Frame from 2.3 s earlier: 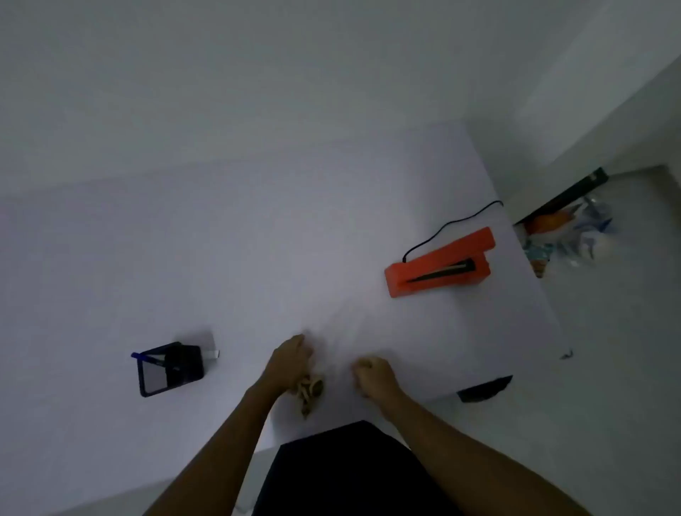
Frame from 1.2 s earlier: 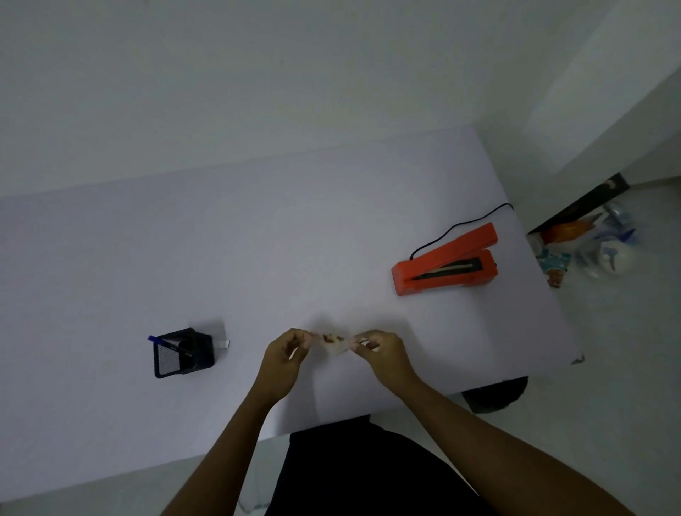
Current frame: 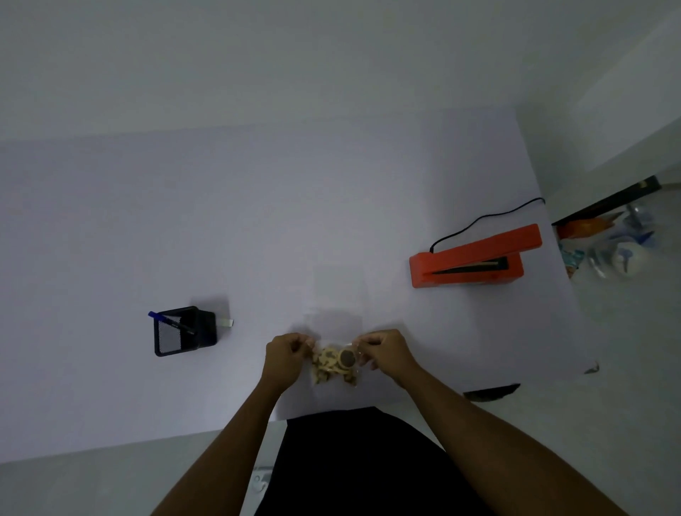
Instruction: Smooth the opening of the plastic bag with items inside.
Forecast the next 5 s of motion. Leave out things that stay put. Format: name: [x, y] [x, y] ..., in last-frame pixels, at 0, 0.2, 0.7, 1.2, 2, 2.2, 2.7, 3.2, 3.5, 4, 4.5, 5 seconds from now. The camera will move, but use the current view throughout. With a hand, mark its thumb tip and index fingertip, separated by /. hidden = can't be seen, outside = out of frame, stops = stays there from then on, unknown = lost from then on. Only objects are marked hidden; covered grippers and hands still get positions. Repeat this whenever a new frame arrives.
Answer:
clear plastic bag with snacks: [335, 340] [335, 344] [337, 335] [338, 329] [331, 326] [333, 325] [334, 324] [334, 327] [334, 325] [333, 321] stops
left hand: [310, 342]/[315, 346] [311, 343]/[312, 352] [345, 353]/[337, 354] [363, 370]/[342, 354] [377, 383]/[354, 343] [377, 384]/[355, 343] stops
right hand: [360, 346]/[357, 349] [356, 351]/[355, 357] [353, 350]/[355, 358] [373, 322]/[367, 345] [353, 300]/[340, 321] [356, 276]/[340, 295] [350, 267]/[333, 283] [337, 281]/[322, 301] [344, 244]/[328, 260] [321, 304]/[307, 326] [326, 247]/[310, 264] [342, 309]/[330, 329]

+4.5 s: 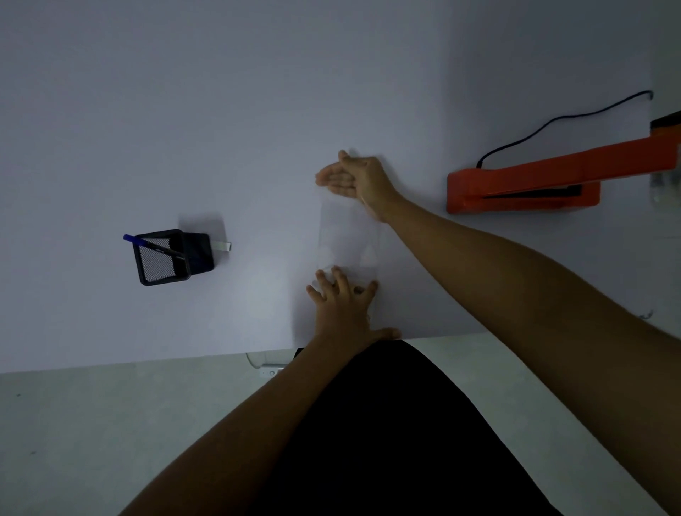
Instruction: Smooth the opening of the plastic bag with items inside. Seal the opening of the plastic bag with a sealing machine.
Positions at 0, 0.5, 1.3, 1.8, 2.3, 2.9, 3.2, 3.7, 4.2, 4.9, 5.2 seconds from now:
clear plastic bag with snacks: [348, 253] [347, 247] [346, 250] [346, 251] [349, 253] [347, 281] [346, 283] [430, 279] [536, 282] [538, 263] [536, 264]
left hand: [400, 331]/[371, 276] [398, 329]/[371, 274] [397, 334]/[371, 275] [396, 337]/[372, 277] [395, 337]/[371, 278] [342, 248]/[319, 250] [335, 231]/[336, 237] [429, 242]/[431, 253] [523, 236]/[530, 245] [521, 204]/[522, 211] [518, 219]/[521, 228]
right hand: [342, 156]/[322, 179] [359, 236]/[344, 259] [385, 185]/[379, 180] [366, 212]/[374, 199] [362, 220]/[372, 197] [366, 217]/[361, 219] [377, 237]/[373, 242] [488, 243]/[470, 257] [583, 225]/[564, 237] [570, 222]/[556, 229] [569, 218]/[557, 225]

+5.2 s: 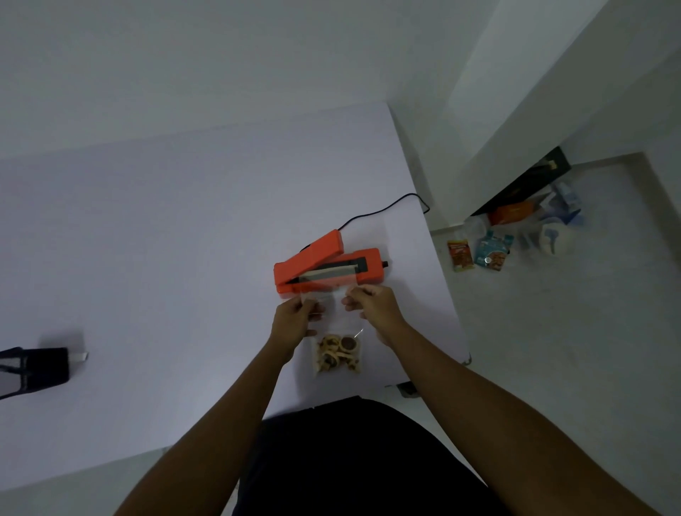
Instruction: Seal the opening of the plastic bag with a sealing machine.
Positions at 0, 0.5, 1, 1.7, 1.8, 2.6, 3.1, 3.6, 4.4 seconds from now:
right hand: [351, 290]/[347, 296] [352, 285]/[350, 291] [354, 291]/[353, 296] [365, 218]/[364, 244] [350, 213]/[359, 233] [367, 245]/[377, 250] [370, 253]/[377, 259] stops

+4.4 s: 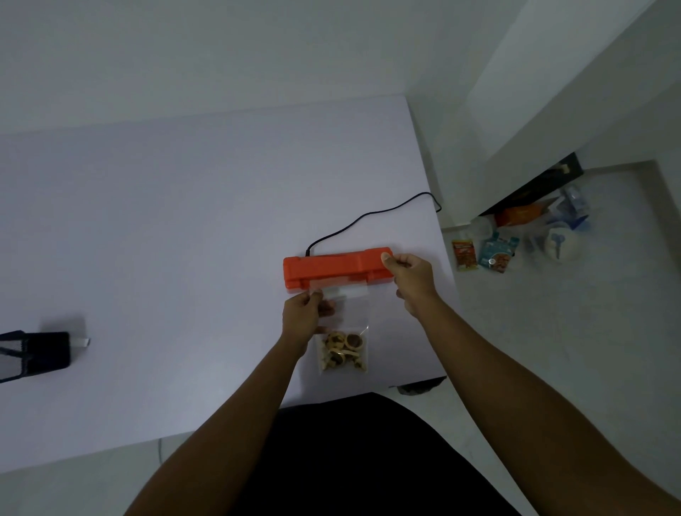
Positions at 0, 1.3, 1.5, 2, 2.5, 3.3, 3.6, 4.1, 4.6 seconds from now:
clear plastic bag with snacks: [343, 329] [341, 336] [341, 337] [343, 331] [339, 320] [358, 315] [323, 324] [198, 352] [155, 329]
left hand: [318, 292]/[326, 297] [318, 296]/[328, 301] [321, 294]/[327, 298] [313, 289]/[320, 288] [314, 270]/[321, 272] [352, 278]/[357, 270] [297, 295]/[304, 299] [144, 334]/[156, 337] [126, 342]/[124, 325]
right hand: [384, 254]/[388, 263] [276, 249]/[282, 232] [272, 264]/[254, 246] [392, 273]/[393, 254] [385, 284]/[394, 253] [396, 293]/[389, 285] [363, 341]/[341, 313] [229, 354]/[226, 352] [174, 331]/[172, 331]

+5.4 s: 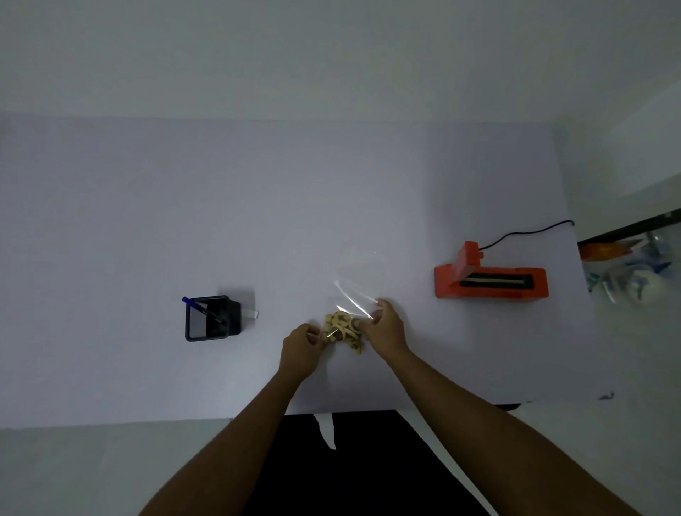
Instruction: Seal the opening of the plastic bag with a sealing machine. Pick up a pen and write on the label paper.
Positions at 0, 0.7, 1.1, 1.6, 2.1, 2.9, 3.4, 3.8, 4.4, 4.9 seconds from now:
blue pen: [201, 309] [201, 309] [204, 303] [238, 276] [243, 295] [267, 303] [277, 322] [289, 316] [283, 312] [279, 309]
black mesh pen holder: [213, 318] [213, 318] [214, 321] [184, 292] [177, 291] stops
left hand: [327, 337]/[319, 336] [171, 307]/[171, 310] [189, 318]/[194, 320] [155, 296]/[149, 314] [186, 303]/[186, 312] [183, 332]/[175, 344] [200, 337]/[190, 331] [250, 327]/[249, 316] [251, 328]/[251, 312] [236, 330]/[242, 319]
right hand: [354, 323]/[372, 304] [213, 313]/[205, 309] [204, 327]/[204, 320] [216, 284]/[216, 268] [223, 275]/[209, 304] [256, 280]/[240, 308] [266, 301]/[250, 328] [276, 296]/[259, 315] [267, 295]/[257, 309] [263, 292]/[254, 307]

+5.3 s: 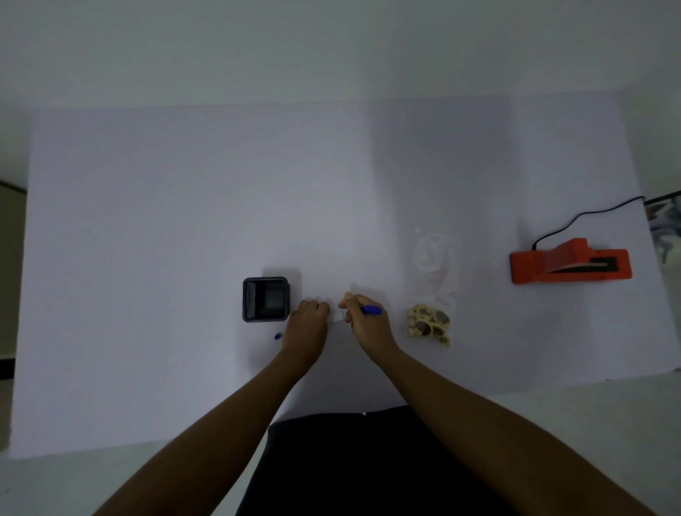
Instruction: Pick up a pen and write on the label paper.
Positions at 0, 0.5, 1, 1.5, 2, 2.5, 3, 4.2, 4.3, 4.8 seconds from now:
blue pen: [364, 310] [366, 311] [368, 311] [353, 322] [349, 327] [351, 325] [351, 314] stops
left hand: [319, 327]/[324, 318] [341, 326]/[334, 318] [331, 327]/[330, 331] [332, 330]/[338, 324] [324, 342]/[326, 344] [324, 321]/[327, 325] [323, 314]/[326, 321] [326, 316]/[325, 324] [328, 316]/[325, 324] [331, 314]/[324, 321]
right hand: [350, 294]/[339, 310] [352, 297]/[343, 311] [353, 302]/[349, 309] [347, 313]/[342, 313] [349, 325]/[339, 314] [338, 308]/[341, 317] [337, 306]/[338, 323] [339, 303]/[340, 319] [337, 302]/[340, 320] [341, 307]/[344, 321]

